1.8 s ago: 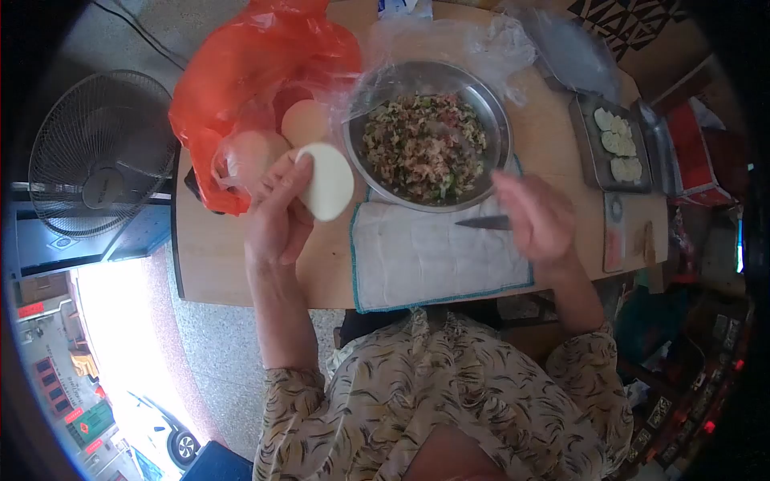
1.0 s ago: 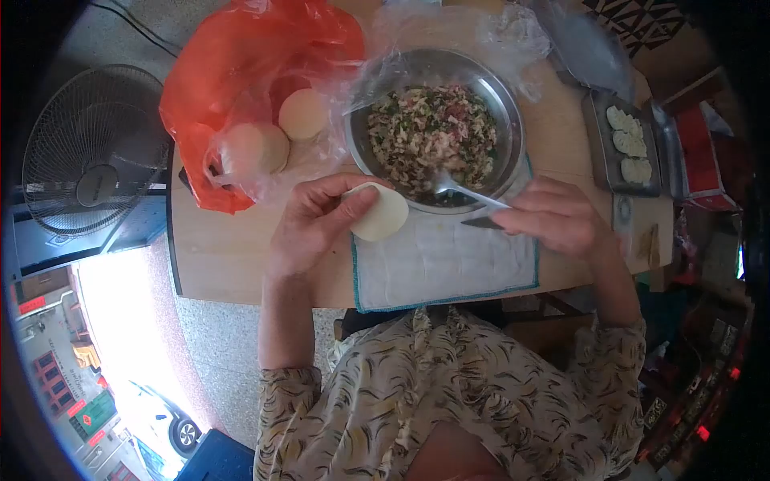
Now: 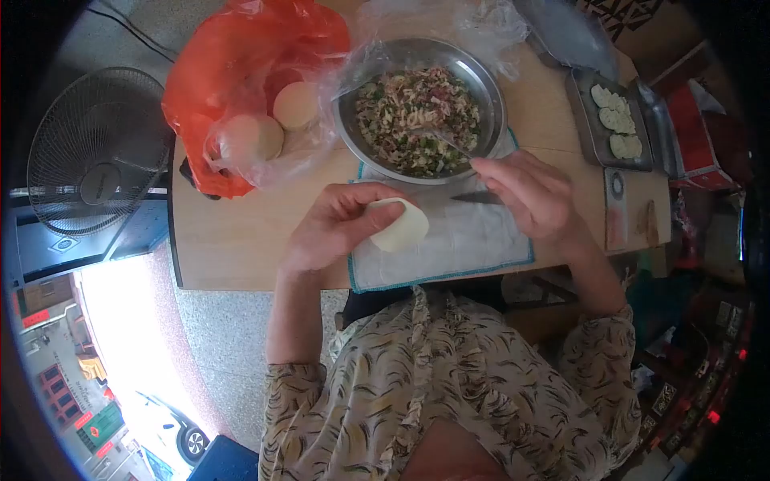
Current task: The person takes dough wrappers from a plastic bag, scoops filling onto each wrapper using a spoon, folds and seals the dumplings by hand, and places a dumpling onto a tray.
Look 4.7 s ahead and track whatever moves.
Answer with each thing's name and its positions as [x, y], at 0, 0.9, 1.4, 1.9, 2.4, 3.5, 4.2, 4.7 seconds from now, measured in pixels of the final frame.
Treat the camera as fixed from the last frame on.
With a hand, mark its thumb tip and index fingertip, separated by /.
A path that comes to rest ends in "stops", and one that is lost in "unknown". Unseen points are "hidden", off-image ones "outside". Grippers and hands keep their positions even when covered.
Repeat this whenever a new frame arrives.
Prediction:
round dough wrapper: [401, 225] [413, 213] [405, 149] [406, 118] [337, 141] [353, 142] [403, 109] [329, 132]
metal spoon: [455, 144] [474, 134] [477, 117] [453, 133] [473, 122] [471, 120] [460, 116] [455, 138]
left hand: [399, 210]/[411, 207] [408, 189]/[421, 188] [372, 130]/[400, 120] [368, 100]/[405, 92] [306, 134]/[337, 116] [320, 140]/[344, 121] [373, 97]/[405, 84] [291, 131]/[323, 114]
right hand: [490, 190]/[479, 161] [522, 125]/[497, 130] [542, 144]/[518, 129] [501, 187]/[493, 163] [526, 143]/[506, 124] [534, 120]/[505, 116] [516, 171]/[499, 140] [489, 170]/[480, 147]

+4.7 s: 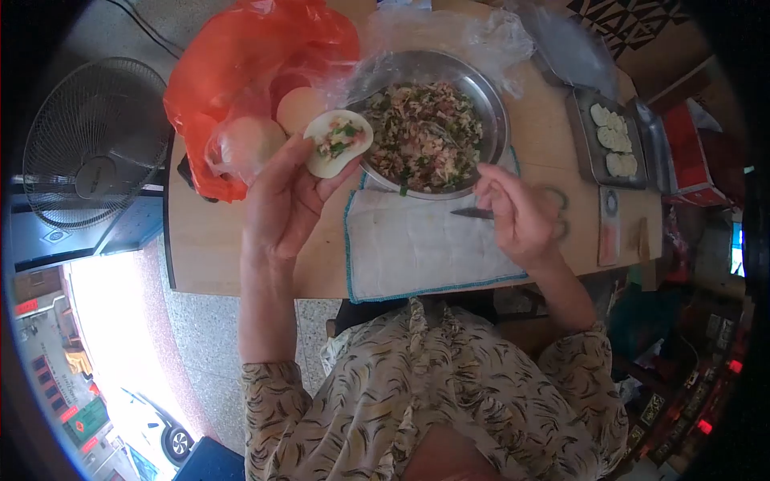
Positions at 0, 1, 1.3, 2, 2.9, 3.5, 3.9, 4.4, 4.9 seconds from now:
round dough wrapper: [337, 142] [396, 130] [411, 128] [415, 121] [410, 107] [393, 101] [399, 102] [435, 135] [424, 134]
metal spoon: [462, 155] [495, 117] [459, 134] [486, 121] [495, 134] [486, 153] [492, 134] [484, 126] [474, 117]
left hand: [299, 138]/[331, 123] [364, 115]/[396, 104] [385, 103]/[417, 99] [415, 116]/[424, 96] [413, 101]/[419, 85] [389, 95]/[400, 79] [390, 99]/[405, 84] [397, 107]/[436, 107] [391, 110]/[428, 108]
right hand: [493, 188]/[486, 165] [559, 140]/[527, 122] [506, 184]/[497, 159] [544, 170]/[529, 145] [538, 177]/[528, 159] [523, 185]/[519, 171] [520, 166]/[515, 152] [465, 172]/[472, 157] [452, 171]/[449, 156]

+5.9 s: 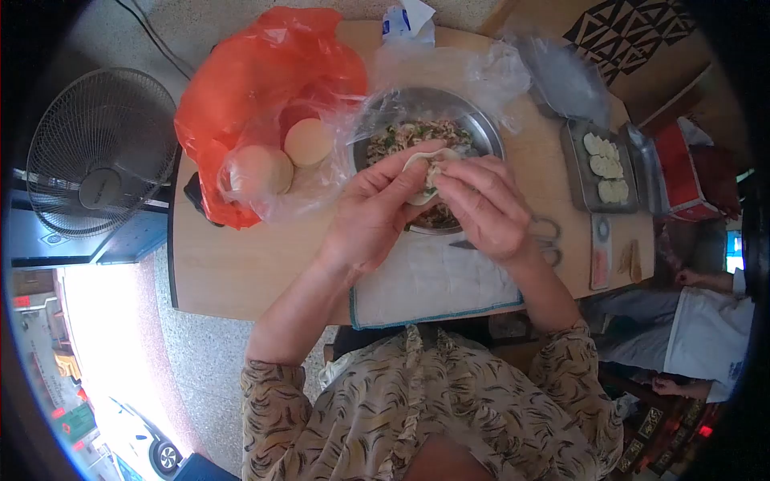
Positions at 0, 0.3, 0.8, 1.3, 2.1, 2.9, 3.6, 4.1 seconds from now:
round dough wrapper: [428, 174] [428, 175] [436, 178] [441, 182] [453, 185] [453, 192] [454, 188] [448, 189]
left hand: [413, 164]/[435, 147] [422, 166]/[438, 149] [429, 174]/[444, 153] [435, 181]/[448, 158] [452, 191]/[453, 156] [453, 198]/[459, 175] [454, 198]/[454, 166] [447, 199]/[453, 176]
right hand: [445, 198]/[442, 177] [446, 194]/[450, 174] [449, 194]/[453, 176] [453, 195]/[460, 180] [473, 194]/[479, 169] [455, 211]/[457, 181] [469, 195]/[464, 166] [468, 194]/[464, 171]

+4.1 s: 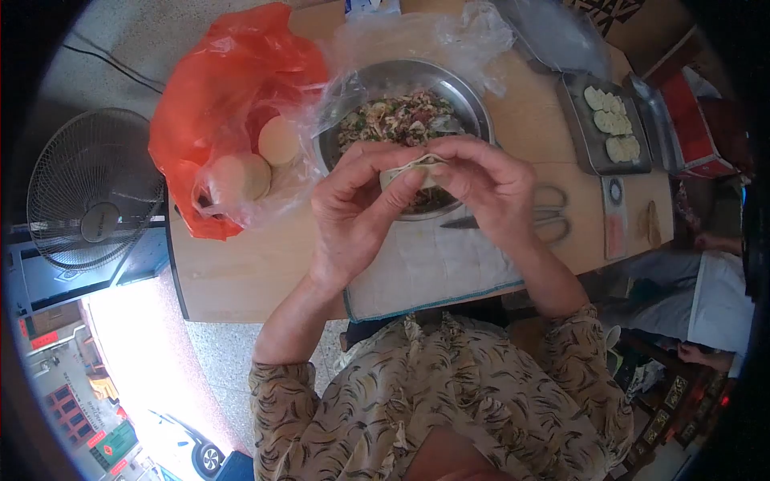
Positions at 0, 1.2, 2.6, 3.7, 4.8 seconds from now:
right hand: [440, 175]/[433, 149] [439, 177]/[435, 155] [450, 177]/[457, 153] [448, 179]/[453, 158] [446, 177]/[448, 162]

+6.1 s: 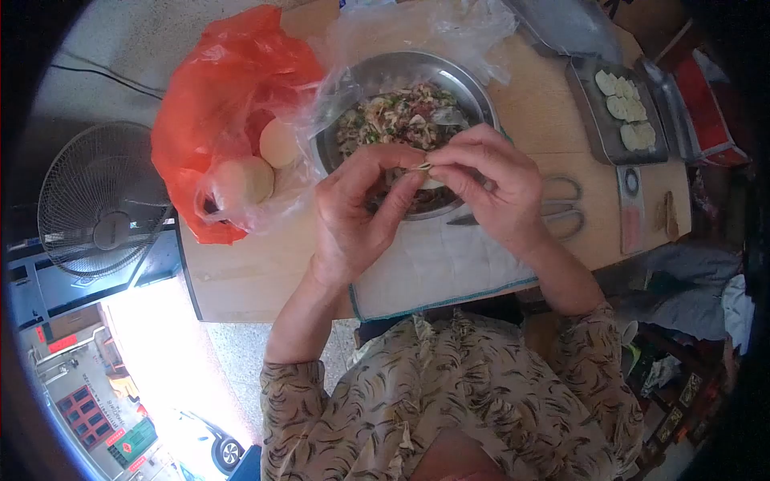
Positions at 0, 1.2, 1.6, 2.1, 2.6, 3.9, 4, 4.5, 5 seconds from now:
left hand: [409, 178]/[411, 159] [411, 175]/[412, 160] [416, 179]/[415, 164] [406, 174]/[411, 160] [371, 177]/[381, 151] [411, 177]/[416, 166] [413, 176]/[419, 163] [399, 183]/[415, 161] [399, 181]/[405, 165]

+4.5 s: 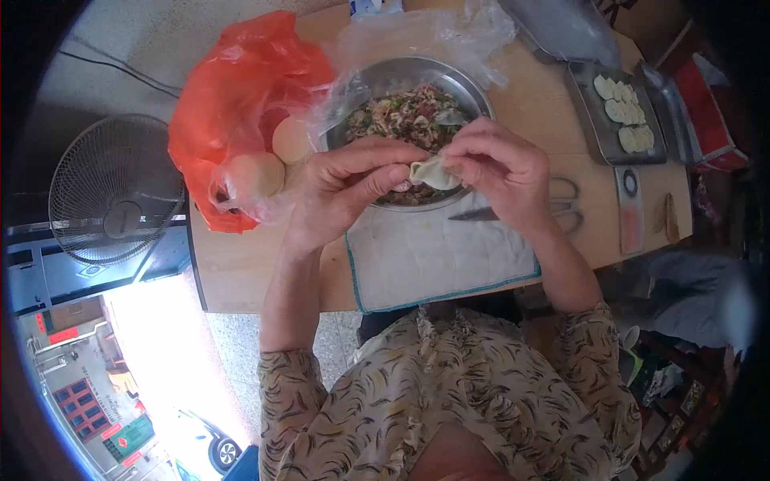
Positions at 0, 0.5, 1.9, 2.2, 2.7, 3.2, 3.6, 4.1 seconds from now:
left hand: [402, 173]/[417, 155] [402, 174]/[408, 159] [415, 168]/[419, 160] [415, 178]/[414, 156] [422, 173]/[442, 150] [410, 164]/[434, 141] [413, 169]/[431, 148] [394, 158]/[427, 136]
right hand: [453, 165]/[449, 154] [442, 174]/[439, 160] [443, 170]/[445, 154] [434, 189]/[434, 164] [438, 189]/[440, 169] [443, 181]/[447, 161] [441, 180]/[446, 158] [450, 190]/[456, 155]

